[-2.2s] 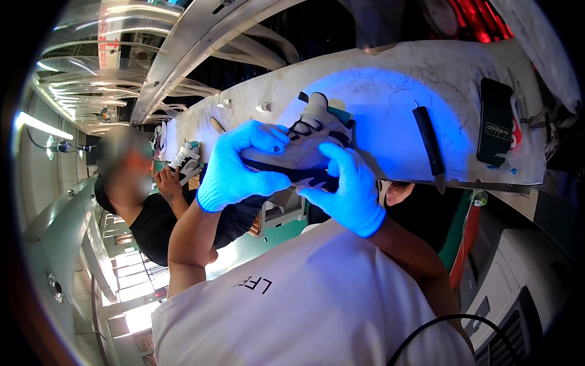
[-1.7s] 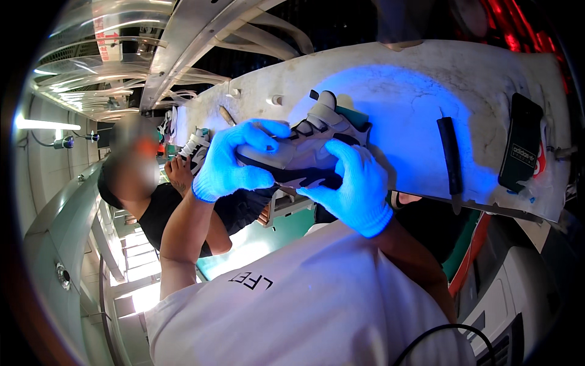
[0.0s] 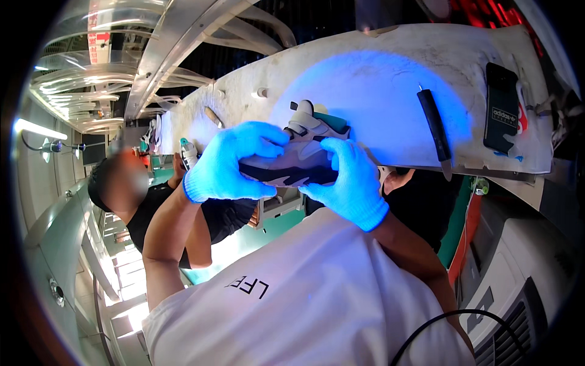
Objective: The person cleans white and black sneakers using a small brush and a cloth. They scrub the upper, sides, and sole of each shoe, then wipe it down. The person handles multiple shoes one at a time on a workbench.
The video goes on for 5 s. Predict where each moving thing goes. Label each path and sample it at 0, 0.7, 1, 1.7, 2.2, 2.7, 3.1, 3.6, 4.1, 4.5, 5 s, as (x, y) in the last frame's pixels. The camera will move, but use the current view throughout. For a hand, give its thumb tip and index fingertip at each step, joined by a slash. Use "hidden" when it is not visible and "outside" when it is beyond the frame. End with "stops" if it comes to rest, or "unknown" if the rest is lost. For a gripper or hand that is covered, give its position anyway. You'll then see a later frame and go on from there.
white and black sneaker on a green last: (297, 153) (300, 153) (294, 154) (375, 140) (326, 180) (274, 193) (320, 195) (334, 196) (341, 196) (338, 192) (319, 189)
left hand: (272, 195)/(281, 145) (312, 175)/(282, 143) (306, 175)/(292, 145) (355, 202)/(349, 173) (348, 218)/(336, 186) (285, 239)/(266, 232) (321, 265)/(320, 256) (346, 268)/(342, 244) (359, 259)/(340, 239) (353, 259)/(341, 235) (323, 244)/(314, 203)
right hand: (304, 186)/(321, 143) (301, 187)/(312, 144) (306, 184)/(321, 135) (374, 183)/(388, 145) (291, 221)/(311, 168) (256, 243)/(268, 200) (297, 262)/(309, 219) (338, 258)/(345, 224) (348, 278)/(361, 232) (352, 260)/(348, 228) (323, 251)/(321, 202)

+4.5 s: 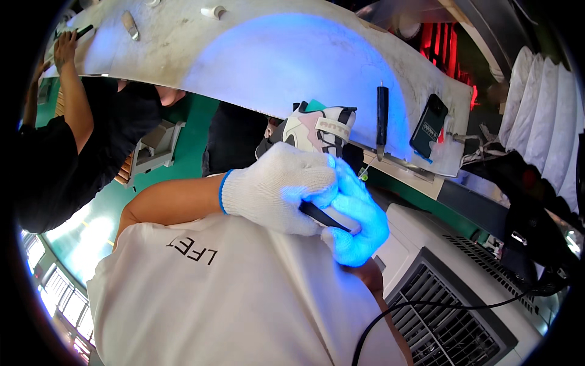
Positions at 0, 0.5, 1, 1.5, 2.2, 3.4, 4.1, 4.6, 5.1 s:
white and black sneaker on a green last: (313, 151) (301, 144) (290, 138) (318, 128) (321, 113) (309, 97) (319, 99) (319, 97) (306, 98)
left hand: (317, 225)/(316, 198) (302, 209)/(304, 160) (289, 200)/(273, 163) (332, 184)/(332, 158) (305, 143)/(339, 88) (294, 124)/(294, 101) (294, 122)/(325, 70) (300, 130)/(317, 75) (260, 70)/(279, 36)
right hand: (323, 225)/(332, 191) (295, 217)/(326, 159) (278, 208)/(314, 144) (316, 196)/(342, 163) (318, 147)/(339, 113) (309, 137)/(327, 118) (312, 134)/(340, 96) (315, 153)/(324, 122) (315, 148)/(381, 105)

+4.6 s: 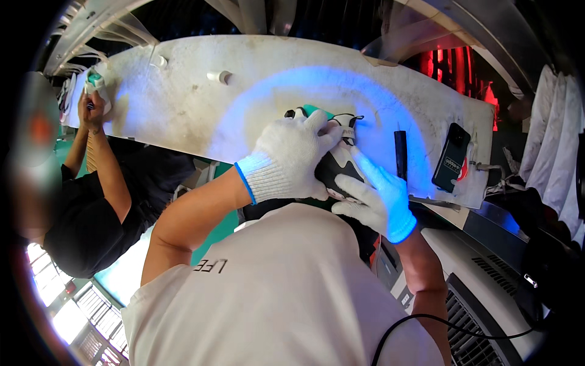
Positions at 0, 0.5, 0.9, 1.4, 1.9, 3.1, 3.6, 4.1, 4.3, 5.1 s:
white and black sneaker on a green last: (336, 154) (324, 157) (343, 141) (377, 174) (380, 173) (305, 221) (309, 218) stops
left hand: (321, 188)/(332, 131) (275, 137)/(288, 99) (299, 163)/(327, 109) (350, 206)/(364, 136) (351, 201)/(370, 138) (304, 243)/(290, 209) (289, 235)/(293, 230) (300, 250)/(285, 232) (298, 245)/(284, 229) (315, 248)/(321, 189)
right hand: (337, 208)/(343, 180) (335, 207)/(397, 155) (396, 110)/(370, 102) (418, 208)/(417, 113) (390, 196)/(394, 129) (311, 250)/(320, 227) (309, 255)/(318, 234) (302, 252)/(311, 235) (302, 253)/(311, 234) (306, 251)/(339, 188)

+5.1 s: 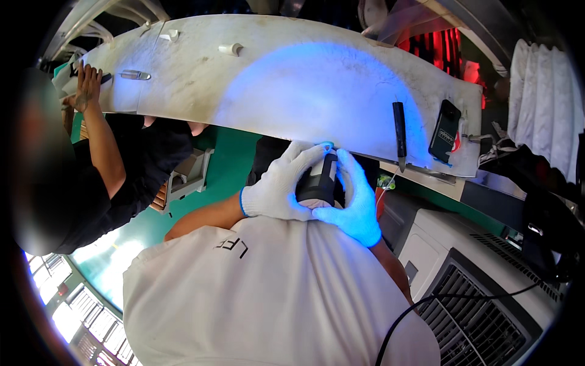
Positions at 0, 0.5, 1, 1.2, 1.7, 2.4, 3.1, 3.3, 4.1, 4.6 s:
white and black sneaker on a green last: (317, 180) (357, 178) (360, 184) (362, 177) (313, 138) (298, 126) (293, 129) (292, 132) (286, 131) (280, 122)
black-handled knife tool: (400, 135) (400, 135) (400, 135) (400, 135) (400, 135) (360, 119) (354, 113) (343, 119) (339, 103) (328, 109)
left hand: (323, 211)/(329, 147) (354, 230)/(361, 157) (355, 226)/(364, 184) (356, 218)/(363, 182) (311, 201)/(276, 92) (300, 179)/(299, 97) (306, 171)/(303, 99) (307, 172)/(304, 103) (300, 175)/(277, 115) (287, 162)/(266, 105)
right hand: (312, 216)/(343, 153) (338, 240)/(385, 144) (344, 233)/(389, 152) (345, 227)/(386, 152) (392, 113)/(424, 94) (408, 56)/(382, 67) (414, 63)/(378, 68) (408, 62)/(376, 71) (381, 42)/(359, 67) (391, 50)/(353, 71)

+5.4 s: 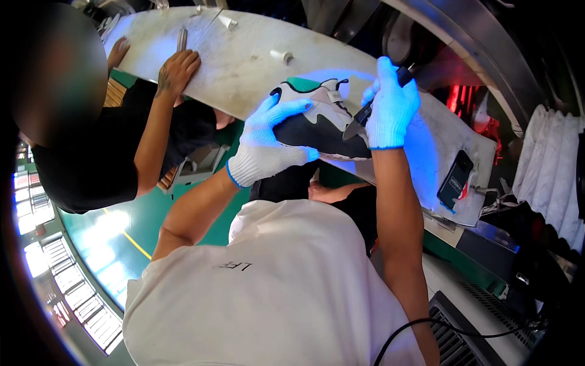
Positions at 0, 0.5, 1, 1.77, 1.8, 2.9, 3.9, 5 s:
white and black sneaker on a green last: (320, 121) (320, 113) (344, 131) (352, 140) (351, 140) (350, 146) (353, 147) (356, 147)
black-handled knife tool: (373, 105) (403, 155) (398, 145) (396, 146) (394, 147) (376, 185) (365, 180) (392, 158)
left hand: (309, 157)/(306, 110) (359, 162)/(367, 138) (298, 143)/(313, 108) (350, 176)/(387, 120) (350, 176)/(386, 120) (343, 182)/(373, 140) stops
right hand: (388, 61)/(387, 75) (408, 129)/(407, 130) (375, 122)/(382, 120) (442, 114)/(412, 115) (444, 116)/(415, 118) (358, 183)/(368, 152) (401, 157)/(395, 148) (401, 136)/(394, 140)

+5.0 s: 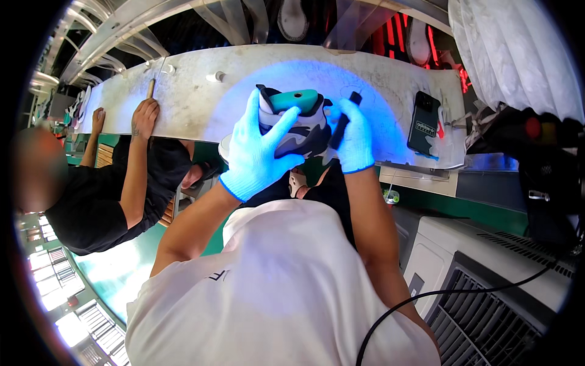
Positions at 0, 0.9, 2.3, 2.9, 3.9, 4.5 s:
white and black sneaker on a green last: (289, 125) (286, 124) (274, 152) (277, 141) (275, 135) (281, 124)
black-handled knife tool: (342, 125) (341, 130) (318, 134) (323, 136) (315, 117) (341, 132)
left hand: (295, 160)/(296, 110) (298, 154)/(300, 114) (286, 173)/(268, 160) (277, 164)/(282, 151) (290, 163)/(281, 144) (243, 118)/(221, 102)
right hand: (342, 100)/(337, 108) (338, 108)/(334, 114) (300, 114)/(293, 119) (311, 112)/(297, 117) (294, 97)/(297, 106) (316, 124)/(321, 111)

